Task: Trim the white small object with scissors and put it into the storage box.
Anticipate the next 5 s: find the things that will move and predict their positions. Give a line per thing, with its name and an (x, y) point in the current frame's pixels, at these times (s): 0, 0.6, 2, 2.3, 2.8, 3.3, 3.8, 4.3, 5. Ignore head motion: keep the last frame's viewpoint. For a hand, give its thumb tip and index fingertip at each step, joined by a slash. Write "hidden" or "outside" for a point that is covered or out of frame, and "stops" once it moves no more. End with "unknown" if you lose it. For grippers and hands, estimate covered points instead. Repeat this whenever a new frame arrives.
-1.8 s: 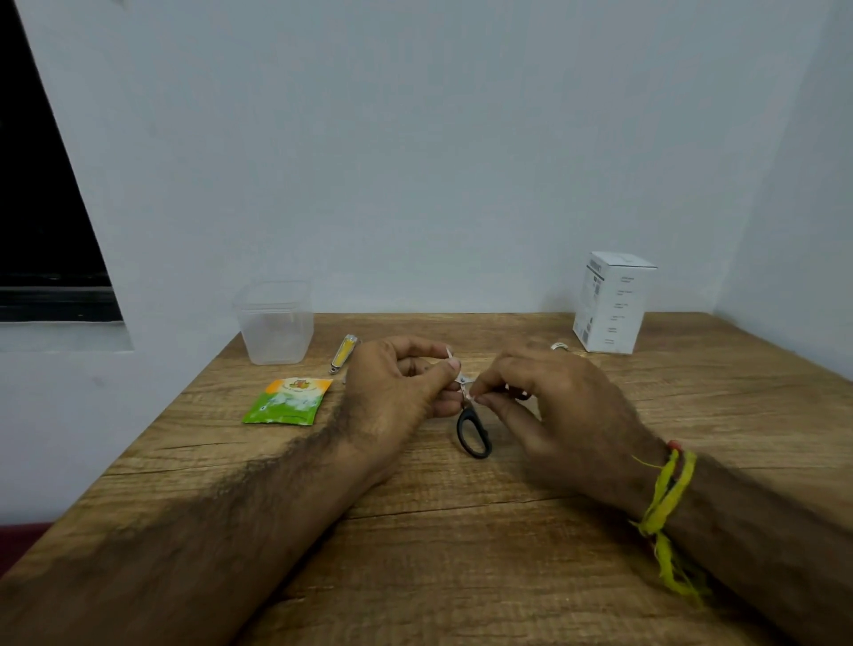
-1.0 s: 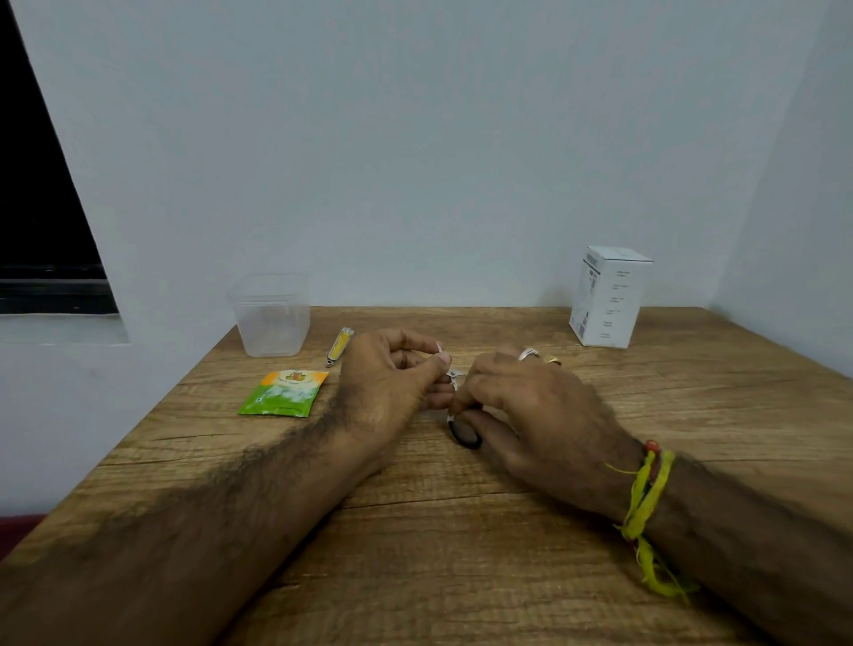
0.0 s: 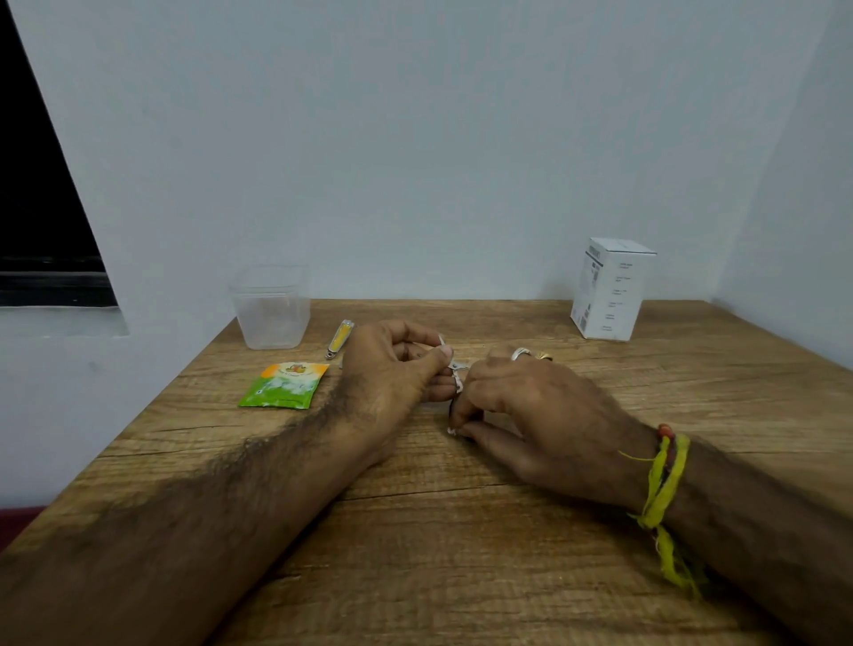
small white wipe: (452, 430) (480, 434) (459, 405) (461, 403) (475, 412) (468, 410) hidden hidden hidden
left hand: (449, 350)/(443, 346) (450, 351)/(444, 345) (451, 353)/(446, 349) (452, 354)/(445, 350) (451, 354)/(444, 350) (447, 352)/(440, 346) (437, 341)/(429, 341) (440, 335)/(434, 333) (450, 349)/(442, 341)
right hand: (459, 427)/(458, 431) (481, 430)/(472, 433) (471, 394)/(461, 397) (474, 398)/(466, 400) (483, 404)/(475, 405) (479, 412)/(471, 414) (469, 402)/(465, 412) (466, 399)/(467, 416) (470, 426)/(458, 429)

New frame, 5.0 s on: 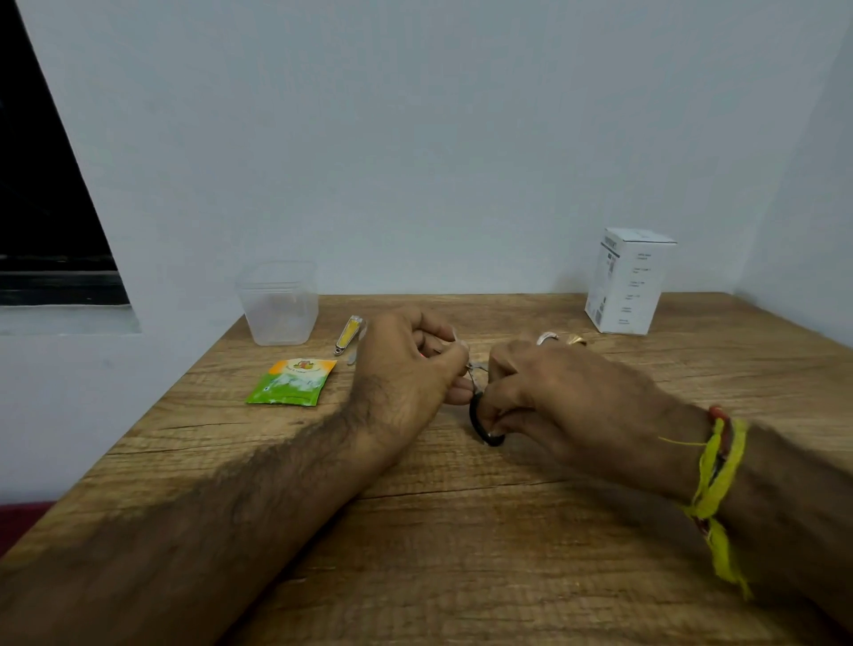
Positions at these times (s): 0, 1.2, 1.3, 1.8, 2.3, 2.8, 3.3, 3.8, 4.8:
small black-handled scissors: (475, 380) (463, 373) (465, 372) (475, 363) (466, 359) (445, 335) (351, 268) (233, 239) (303, 308)
small white wipe: hidden (484, 383) (485, 375) (499, 362) (484, 352) (483, 339) (416, 289) (389, 283) (389, 289)
left hand: (461, 345)/(453, 337) (449, 337)/(441, 332) (454, 335)/(448, 329) (480, 376)/(468, 359) (470, 359)/(454, 349) (460, 352)/(439, 339) (357, 269)/(344, 239) (240, 245)/(226, 220) (269, 278)/(267, 254)
right hand: (482, 424)/(469, 427) (486, 378)/(483, 382) (491, 376)/(486, 377) (502, 361)/(500, 362) (487, 351)/(471, 360) (483, 340)/(473, 353) (414, 298)/(404, 305) (397, 289)/(391, 286) (397, 289)/(396, 288)

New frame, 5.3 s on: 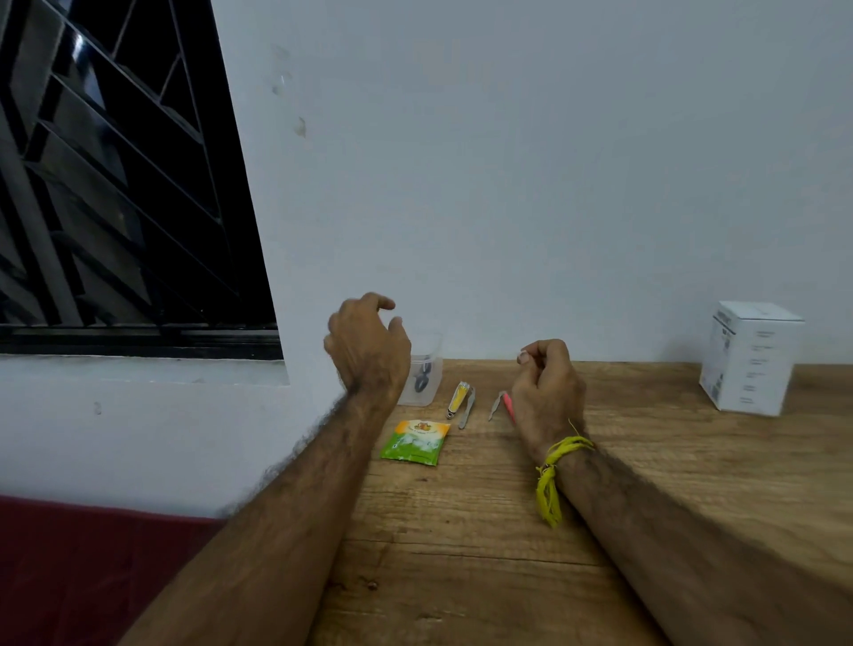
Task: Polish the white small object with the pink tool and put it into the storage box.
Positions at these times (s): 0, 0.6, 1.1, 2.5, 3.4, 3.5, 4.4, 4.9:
pink tweezers: (509, 406) (509, 406) (533, 400) (546, 425) (543, 431) (545, 430) stops
small white wipe: (521, 356) (581, 371) (581, 366) (543, 378) (537, 390) (544, 386) (540, 388) (549, 380)
left hand: (401, 315)/(397, 301) (532, 395)/(499, 402) (533, 402)/(518, 420) (555, 429)/(553, 415) (553, 436)/(549, 424) (551, 432)/(548, 421) stops
right hand: (531, 358)/(526, 354) (588, 370)/(584, 367) (582, 368)/(579, 368) (553, 386)/(546, 382) (554, 394)/(543, 391) (555, 391)/(547, 390) (558, 396)/(542, 389) (565, 387)/(553, 384)

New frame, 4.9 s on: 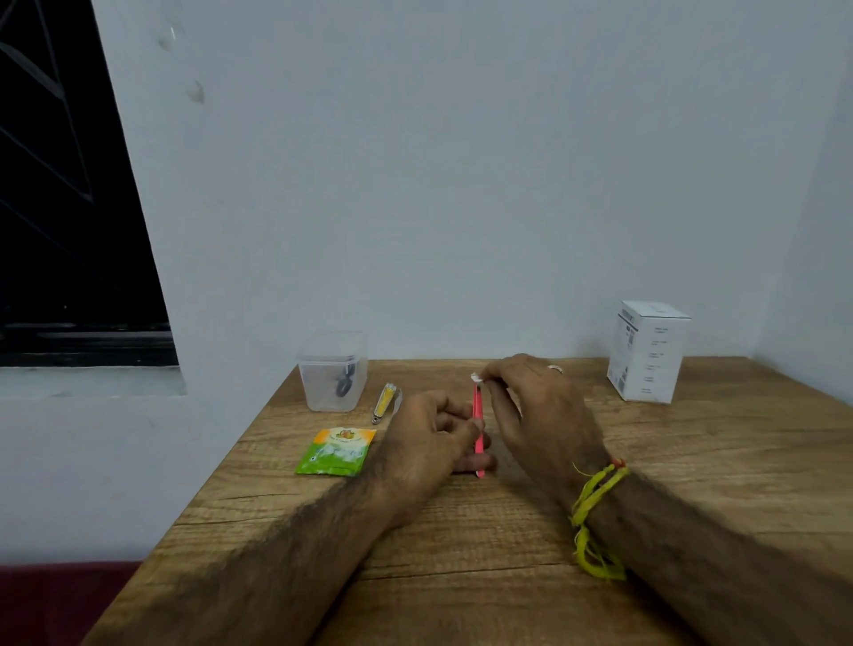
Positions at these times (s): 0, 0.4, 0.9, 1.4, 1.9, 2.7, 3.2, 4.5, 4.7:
pink tweezers: (478, 426) (475, 431) (472, 427) (468, 410) (460, 427) (449, 413) (455, 429) stops
small white wipe: (476, 378) (466, 397) (466, 403) (467, 397) (453, 415) (446, 425) (449, 426) (454, 444) (453, 449)
left hand: (479, 427)/(476, 423) (476, 425)/(477, 424) (474, 422)/(473, 421) (471, 414)/(466, 406) (445, 382)/(450, 402) (440, 385)/(444, 400) (441, 391)/(443, 406) stops
right hand: (491, 385)/(479, 383) (484, 401)/(471, 398) (476, 400)/(468, 401) (478, 400)/(462, 389) (467, 415)/(453, 410) (460, 424)/(448, 421) (462, 431)/(452, 426) (467, 451)/(459, 448) (466, 454)/(458, 451)

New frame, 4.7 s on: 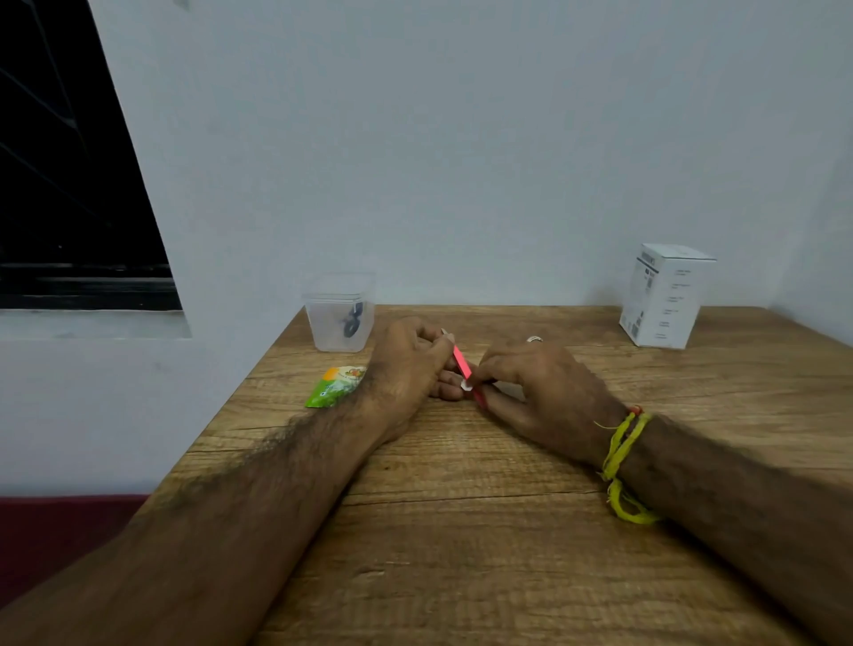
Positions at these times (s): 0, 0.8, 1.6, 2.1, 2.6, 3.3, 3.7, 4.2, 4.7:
pink tweezers: (467, 372) (468, 371) (463, 362) (491, 365) (499, 370) (507, 383) stops
small white wipe: (465, 386) (479, 394) (487, 396) (527, 319) (500, 328) (498, 335) (495, 342) (492, 345) (493, 349)
left hand: (452, 332)/(453, 346) (452, 332)/(454, 344) (451, 325)/(457, 341) (493, 352)/(500, 338) (495, 359)/(502, 347) (506, 376)/(506, 359) stops
right hand: (478, 390)/(470, 388) (489, 397)/(473, 397) (502, 385)/(491, 386) (537, 327)/(531, 322) (515, 333)/(506, 327) (510, 343)/(500, 335) (511, 346)/(502, 341) (510, 354)/(498, 346) (510, 361)/(498, 353)

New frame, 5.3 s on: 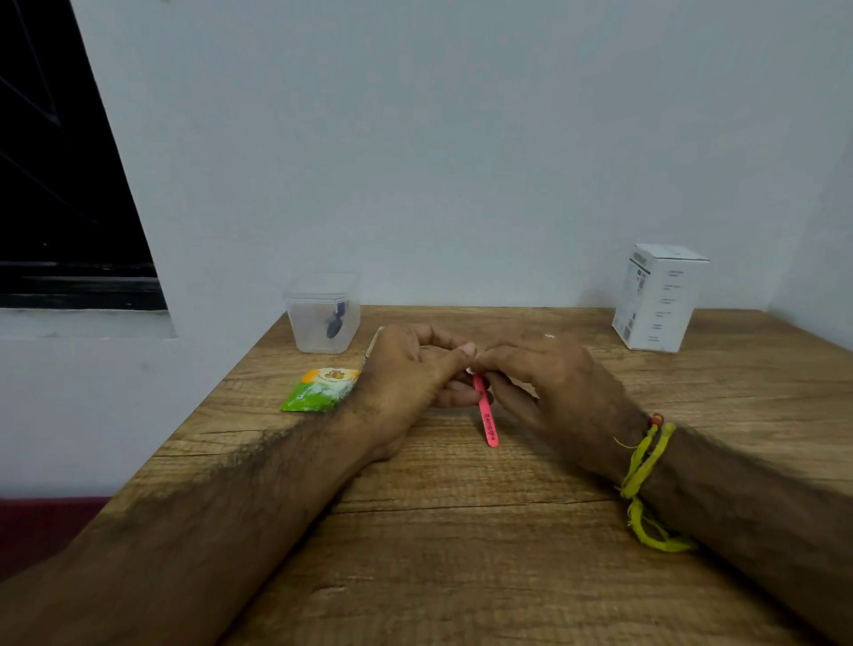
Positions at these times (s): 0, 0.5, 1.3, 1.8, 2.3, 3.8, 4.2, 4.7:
pink tweezers: (482, 398) (480, 394) (477, 394) (475, 394) (470, 389) (460, 380) (477, 373) (488, 371)
small white wipe: (469, 370) (464, 369) (461, 386) (465, 392) (465, 400) (474, 428) (498, 341) (505, 328)
left hand: (474, 351)/(470, 355) (467, 350)/(462, 357) (464, 348)/(457, 357) (460, 347)/(452, 356) (456, 344)/(449, 352) (444, 336)/(442, 345) (480, 370)/(468, 337) (492, 367)/(495, 322)
right hand: (487, 374)/(470, 363) (484, 374)/(469, 365) (480, 388)/(464, 376) (482, 397)/(470, 388) (482, 403)/(471, 398) (487, 431)/(469, 434) (504, 347)/(502, 346) (509, 339)/(501, 337)

